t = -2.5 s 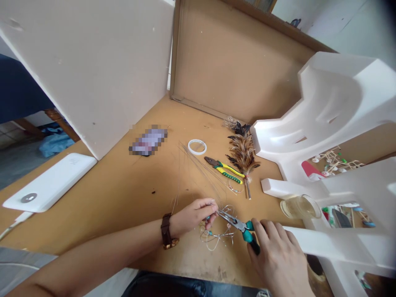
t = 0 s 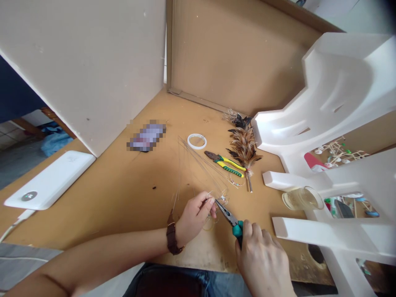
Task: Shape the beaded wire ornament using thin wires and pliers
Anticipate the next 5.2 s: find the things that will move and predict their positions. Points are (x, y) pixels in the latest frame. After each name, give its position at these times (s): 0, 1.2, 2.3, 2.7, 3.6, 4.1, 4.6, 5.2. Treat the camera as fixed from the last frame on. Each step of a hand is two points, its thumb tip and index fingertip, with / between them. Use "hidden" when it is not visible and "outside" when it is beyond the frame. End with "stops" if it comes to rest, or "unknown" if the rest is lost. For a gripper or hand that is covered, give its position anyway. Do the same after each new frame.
teal-handled needle-nose pliers: (234, 223) (246, 208) (266, 202) stops
beaded wire ornament: (214, 206) (217, 210) (214, 209) (215, 206) (220, 200) (219, 201) (216, 200) (215, 203)
left hand: (214, 198)/(215, 209) (215, 188)/(216, 201) (215, 196)/(221, 194) (214, 195)/(219, 196) (215, 205)/(214, 201) (214, 205)/(210, 207) (213, 206)/(216, 187) (211, 206)/(213, 193)
right hand: (245, 235)/(247, 237) (240, 209)/(244, 199) (221, 197)/(218, 198) (224, 196)/(221, 196) (231, 191)/(226, 189) (227, 195)/(222, 190) (226, 199)/(223, 189) (226, 198)/(221, 191)

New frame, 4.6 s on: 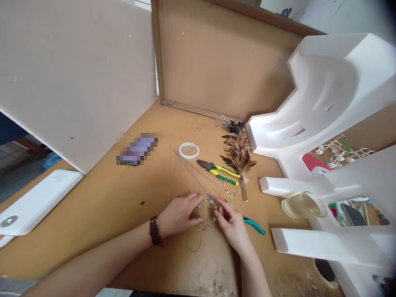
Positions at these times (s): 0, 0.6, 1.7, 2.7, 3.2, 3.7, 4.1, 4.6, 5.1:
teal-handled needle-nose pliers: (247, 220) (247, 220) (247, 220) (247, 220) (238, 228) (248, 226) (256, 234) stops
left hand: (203, 220)/(206, 198) (201, 220)/(203, 205) (199, 217)/(202, 199) (187, 190)/(189, 189) (168, 184)/(169, 190) (174, 190)/(173, 196) (183, 199)/(183, 205) (186, 204)/(184, 209) (210, 216)/(209, 214)
right hand: (217, 211)/(214, 200) (216, 210)/(212, 202) (212, 210)/(206, 202) (242, 204)/(240, 195) (232, 233)/(239, 216) (243, 230)/(246, 218) (227, 197)/(225, 199) (229, 198)/(231, 194) (227, 216)/(222, 215)

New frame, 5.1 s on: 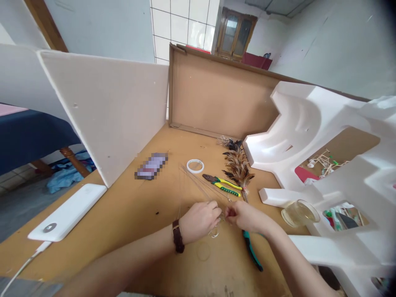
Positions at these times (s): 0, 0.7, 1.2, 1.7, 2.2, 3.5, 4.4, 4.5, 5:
teal-handled needle-nose pliers: (246, 237) (246, 237) (246, 237) (246, 237) (246, 237) (246, 237) (247, 229) (245, 227) (242, 226)
left hand: (219, 219)/(218, 218) (212, 225)/(210, 230) (218, 212)/(215, 217) (217, 215)/(213, 218) (218, 214)/(214, 217) (220, 214)/(217, 218) (220, 219)/(215, 222) stops
right hand: (233, 219)/(229, 220) (225, 222)/(225, 227) (223, 222)/(222, 223) (221, 216)/(222, 220) (223, 216)/(224, 220) (255, 246)/(257, 225) (260, 235)/(249, 223) (260, 234)/(248, 221) (260, 233)/(246, 221)

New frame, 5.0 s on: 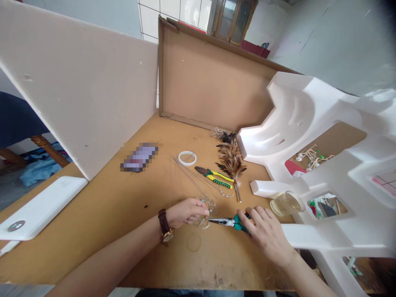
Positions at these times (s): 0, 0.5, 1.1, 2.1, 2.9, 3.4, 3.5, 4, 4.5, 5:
teal-handled needle-nose pliers: (235, 223) (235, 224) (244, 225) (228, 221) (227, 220) (217, 214) (217, 210) (238, 214) stops
beaded wire ornament: (204, 213) (204, 213) (206, 213) (205, 212) (206, 212) (200, 205) (200, 204) (202, 203) (202, 206) (204, 209)
left hand: (211, 213)/(205, 215) (213, 211)/(207, 214) (210, 211)/(203, 216) (210, 209)/(198, 214) (208, 209)/(198, 214) (194, 205)/(189, 212) (192, 202)/(187, 211) (199, 207)/(195, 216) (200, 216)/(198, 223) (203, 222)/(200, 227)
right hand: (250, 223)/(238, 212) (249, 226)/(238, 217) (262, 235)/(254, 235) (246, 220)/(230, 210) (244, 222)/(229, 210) (230, 222)/(219, 208) (229, 218)/(220, 205) (239, 218)/(242, 212) (210, 208)/(213, 223) (209, 220)/(209, 227)

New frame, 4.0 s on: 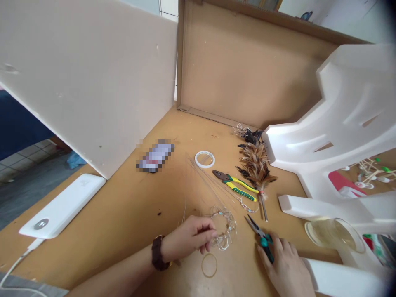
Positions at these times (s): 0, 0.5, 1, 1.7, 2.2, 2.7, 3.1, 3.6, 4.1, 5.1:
beaded wire ornament: (221, 227) (222, 231) (223, 234) (209, 239) (208, 247) (214, 248) (216, 247) (215, 247) (214, 247) (211, 241)
left hand: (218, 233)/(213, 243) (219, 245)/(215, 251) (222, 252)/(217, 255) (223, 223)/(217, 226) (209, 223)/(210, 220) (212, 230)/(213, 225) (215, 232)/(214, 227) (215, 229)/(213, 227) (214, 228)/(210, 228) (210, 224)/(210, 224)
right hand: (265, 245)/(269, 236) (232, 237)/(235, 257) (230, 253)/(229, 258) (252, 220)/(248, 219) (236, 222)/(233, 222) (228, 224)/(226, 226) (230, 224)/(228, 226) (229, 224)/(227, 226) (225, 226)/(222, 228) (226, 233)/(221, 231)

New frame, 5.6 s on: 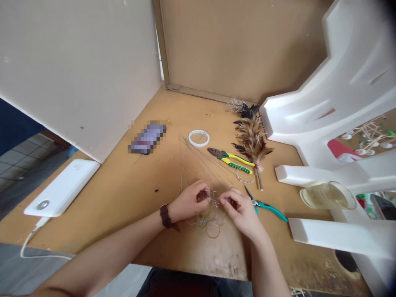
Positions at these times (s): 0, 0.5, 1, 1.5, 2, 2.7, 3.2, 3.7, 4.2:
beaded wire ornament: (209, 210) (211, 212) (210, 214) (206, 210) (216, 206) (216, 211) (217, 211) (215, 213) (215, 213)
left hand: (208, 198)/(209, 197) (210, 198)/(219, 190) (213, 198)/(211, 200) (204, 189)/(205, 191) (207, 191)/(215, 189) (209, 197)/(219, 194) (212, 200)/(219, 197) (209, 205)/(215, 201) (209, 204)/(212, 204)
right hand: (222, 200)/(219, 203) (224, 198)/(222, 201) (223, 196)/(220, 193) (213, 212)/(214, 209) (222, 200)/(219, 194) (219, 204)/(218, 202) (223, 204)/(221, 195) (220, 205)/(218, 192) (218, 203)/(217, 194)

